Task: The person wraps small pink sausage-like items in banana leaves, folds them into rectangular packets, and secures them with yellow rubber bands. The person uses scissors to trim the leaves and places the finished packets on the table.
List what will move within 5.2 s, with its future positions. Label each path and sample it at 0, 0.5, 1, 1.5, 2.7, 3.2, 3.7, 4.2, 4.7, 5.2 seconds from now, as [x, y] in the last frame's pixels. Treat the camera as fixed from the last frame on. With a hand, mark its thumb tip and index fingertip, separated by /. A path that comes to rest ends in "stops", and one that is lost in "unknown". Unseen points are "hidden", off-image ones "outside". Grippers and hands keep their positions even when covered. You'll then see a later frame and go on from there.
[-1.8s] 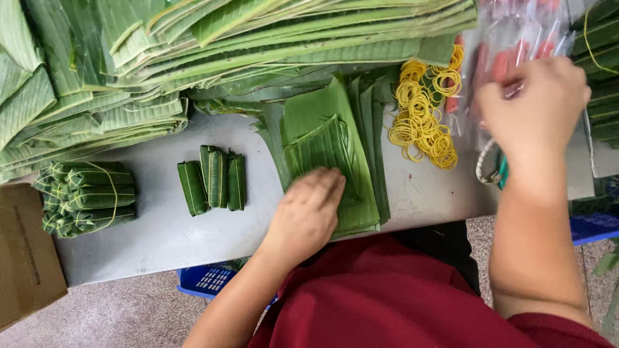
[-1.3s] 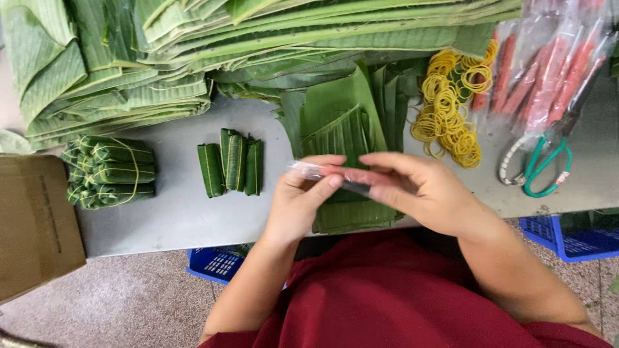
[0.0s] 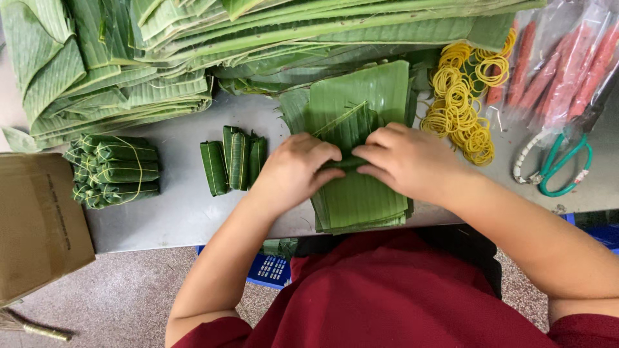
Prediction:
small folded banana leaf piece: [345, 138] [341, 138] [356, 157] [358, 152] hidden hidden hidden hidden hidden hidden
banana leaf wrapper sheet: [360, 145] [360, 145] [359, 145] [358, 142] [347, 112] [339, 82] [351, 168] [368, 197] [366, 209] hidden
left hand: [340, 176]/[338, 156] [345, 230]/[344, 202] [342, 158]/[341, 152] [351, 179]/[350, 159] [344, 133]/[341, 110] [338, 102]/[330, 53] [350, 183]/[351, 143] [359, 222]/[352, 146] [359, 230]/[367, 158] [345, 238]/[385, 203]
right hand: [363, 173]/[358, 153] [366, 162]/[351, 139] [368, 171]/[369, 157] [365, 179]/[364, 158] [364, 128]/[356, 109] [353, 96]/[349, 60] [366, 173]/[364, 109] [373, 242]/[368, 168] [361, 244]/[348, 198] [348, 254]/[342, 224]

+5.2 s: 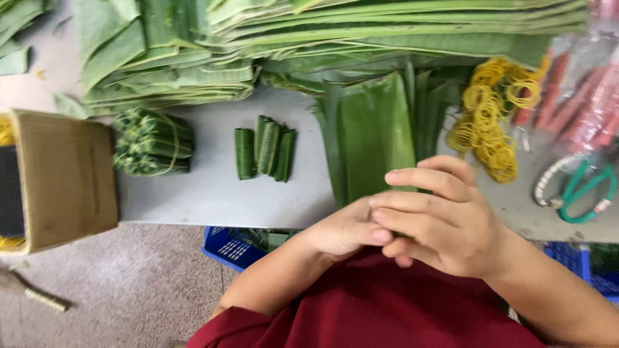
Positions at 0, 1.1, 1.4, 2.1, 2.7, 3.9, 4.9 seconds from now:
banana leaf wrapper sheet: hidden [391, 206] [389, 191] [358, 167] [359, 205] [253, 151] [253, 151]
yellow rubber band: hidden hidden [427, 156] [355, 170] [360, 188] hidden [254, 150]
left hand: [381, 229]/[417, 206] [400, 250]/[375, 155] [388, 243]/[381, 145] [369, 213]/[346, 126] [391, 223]/[314, 182] [284, 185]/[242, 129] [309, 125]/[321, 109]
right hand: [382, 245]/[381, 215] [460, 122]/[466, 117] [442, 148]/[450, 142] [379, 224]/[386, 221] [435, 189]/[402, 155] unknown

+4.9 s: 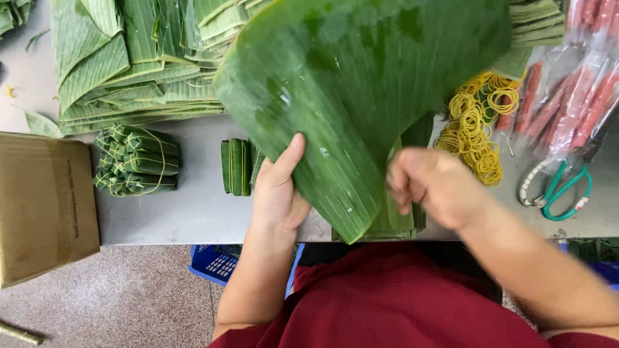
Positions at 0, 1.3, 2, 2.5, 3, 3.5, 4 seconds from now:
large dark banana leaf: [353, 97] [360, 163] [373, 168] [415, 185] [382, 210] [403, 270] [369, 172]
left hand: [295, 139]/[306, 122] [341, 186]/[350, 176] [371, 221]/[374, 189] [373, 220]/[389, 209] [384, 211]/[391, 187] [415, 247]/[414, 237] [364, 203]/[388, 180]
right hand: [419, 156]/[403, 188] [388, 197]/[375, 169] [378, 206]/[384, 157] [423, 170]/[416, 149] [403, 183]/[394, 141] [406, 222]/[431, 219] [532, 112]/[546, 115]

